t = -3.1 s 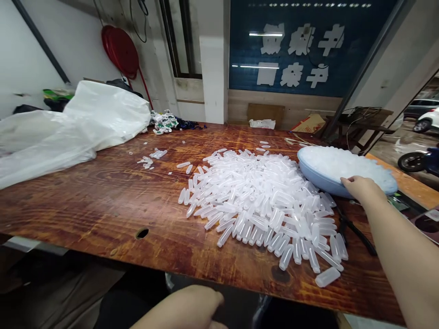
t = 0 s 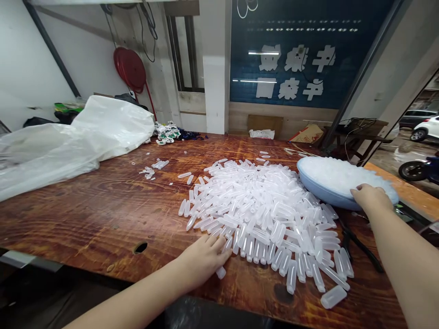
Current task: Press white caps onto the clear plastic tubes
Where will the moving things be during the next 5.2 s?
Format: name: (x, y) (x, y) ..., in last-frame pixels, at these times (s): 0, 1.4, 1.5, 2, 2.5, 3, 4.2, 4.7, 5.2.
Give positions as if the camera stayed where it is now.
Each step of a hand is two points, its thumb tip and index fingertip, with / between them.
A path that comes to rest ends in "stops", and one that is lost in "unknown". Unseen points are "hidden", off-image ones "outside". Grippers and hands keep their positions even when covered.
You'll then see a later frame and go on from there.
clear plastic tube: (220, 271) (217, 315) (215, 313) (212, 311) (219, 318) hidden (217, 266) (214, 267) (210, 287)
clear plastic tube: (228, 242) (230, 328) (229, 328) (228, 328) (234, 322) hidden (226, 265) (223, 284) (220, 311)
clear plastic tube: hidden (205, 244) (205, 244) (205, 244) (205, 244) (214, 235) (231, 284) (238, 283) (240, 312)
white cap: hidden (224, 308) (223, 304) (219, 302) (226, 313) hidden (220, 255) (213, 259) (210, 278)
white cap: hidden outside (237, 328) (236, 326) (240, 320) hidden hidden hidden hidden
left hand: (219, 260)/(230, 252) outside outside outside outside (211, 235)/(205, 240) (235, 268)/(231, 256) (236, 265)/(234, 280) (235, 288)/(230, 295)
right hand: (350, 188)/(354, 189) outside/(238, 328) outside/(238, 328) outside/(232, 318) outside/(232, 326) (350, 191)/(354, 189) unknown

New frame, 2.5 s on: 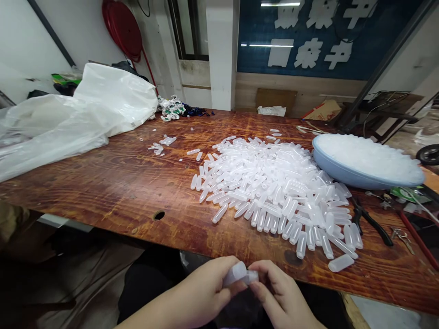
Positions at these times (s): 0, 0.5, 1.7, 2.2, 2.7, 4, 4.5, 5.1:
clear plastic tube: (235, 273) hidden (231, 232) (229, 233) (226, 249) (225, 302) hidden hidden
clear plastic tube: (249, 277) hidden (240, 232) (238, 248) (236, 268) (225, 282) hidden hidden
clear plastic tube: (219, 213) (226, 206) (246, 247) (253, 247) (256, 270) (249, 279) hidden hidden
white cap: (240, 270) hidden (234, 223) (228, 226) (225, 242) (225, 303) hidden hidden
white cap: (254, 276) hidden hidden hidden hidden (225, 281) hidden hidden
left hand: (243, 285)/(238, 290) (223, 206)/(217, 211) (250, 235)/(243, 225) (250, 232)/(248, 245) (250, 251)/(244, 256) (245, 279)/(242, 274) unknown
right hand: (253, 285)/(247, 279) (370, 169)/(374, 167) unknown

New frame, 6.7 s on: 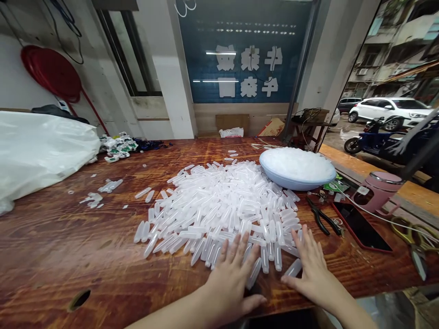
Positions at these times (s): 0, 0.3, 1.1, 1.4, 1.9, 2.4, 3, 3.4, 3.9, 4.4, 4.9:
pile of clear plastic tubes: (223, 208) (223, 206) (217, 196) (218, 191) (216, 190) (219, 188) (204, 192) (213, 189) (219, 190) stops
left hand: (266, 301)/(258, 245) (251, 295)/(240, 237) (235, 234)/(230, 204) (234, 219)/(228, 194) (235, 217)/(219, 191) (100, 223)/(92, 214) (69, 235)/(72, 234) (116, 214)/(111, 215) (135, 205)/(129, 207) (140, 203)/(135, 206) (168, 220)/(157, 212)
right hand: (284, 269)/(291, 231) (262, 272)/(264, 228) (239, 225)/(240, 200) (238, 215)/(240, 192) (240, 210)/(242, 190) (249, 213)/(242, 195) (150, 282)/(137, 267) (147, 271)/(144, 249) (170, 240)/(171, 224) (174, 235)/(174, 221) (177, 227)/(180, 209)

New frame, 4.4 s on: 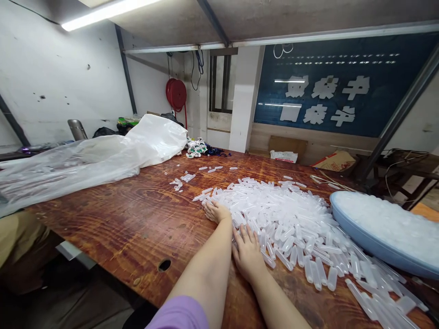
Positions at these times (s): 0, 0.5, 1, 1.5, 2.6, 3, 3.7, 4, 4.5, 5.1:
handful of white caps: hidden hidden hidden hidden (398, 208) (403, 202) (401, 202) (367, 215) (287, 264) (284, 246)
left hand: (212, 201)/(206, 201) (231, 226)/(221, 213) (260, 241)/(251, 220) (309, 233)/(302, 215) (396, 202)/(389, 204) (405, 200)/(406, 203) (406, 199)/(411, 203) (373, 212)/(373, 212) (294, 258)/(294, 260) (281, 242)/(285, 241)
right hand: (234, 243)/(233, 229) (237, 237)/(242, 220) (299, 249)/(303, 230) outside (406, 208)/(397, 209) (410, 202)/(395, 202) (415, 202)/(399, 202) (385, 217)/(367, 214) (299, 263)/(292, 262) (291, 248)/(286, 245)

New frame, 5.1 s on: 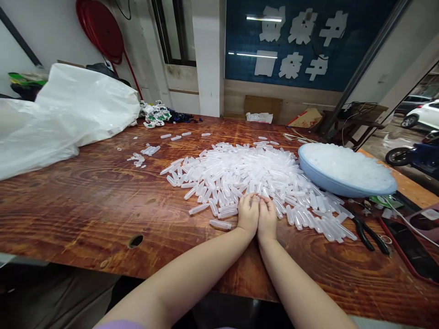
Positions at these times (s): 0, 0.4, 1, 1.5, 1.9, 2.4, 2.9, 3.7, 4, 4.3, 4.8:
handful of white caps: (256, 199) (262, 203) (271, 212) (257, 213) stops
clear plastic tube: (220, 224) (220, 224) (220, 224) (225, 230) (236, 271) (234, 277) (230, 275) (204, 217) (204, 212) (202, 217) (205, 240)
clear plastic tube: (199, 209) (199, 209) (199, 209) (199, 209) (199, 209) (199, 209) (199, 209) (201, 217) (202, 220) (202, 223) (227, 248)
white cap: hidden hidden (267, 230) (258, 238) (244, 272) (242, 278) (239, 275) hidden hidden hidden (203, 236)
white cap: hidden hidden hidden hidden (264, 233) (264, 233) (264, 233) (263, 231) (267, 231) (267, 239) (237, 258)
left hand: (254, 197)/(258, 195) (254, 200)/(256, 193) (259, 205)/(265, 194) (218, 237)/(226, 226) (232, 274)/(239, 270) (231, 282)/(236, 281) (230, 281)/(235, 277) (199, 224)/(201, 218) (196, 210)/(199, 209) (196, 217)/(197, 215) (224, 236)/(221, 243)
right hand: (262, 200)/(259, 198) (272, 201)/(265, 196) unknown

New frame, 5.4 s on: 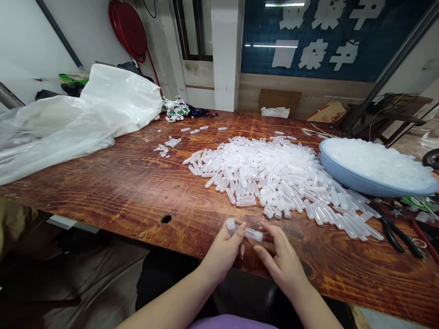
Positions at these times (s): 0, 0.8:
right hand: (261, 239)/(256, 236) (259, 232)/(257, 250)

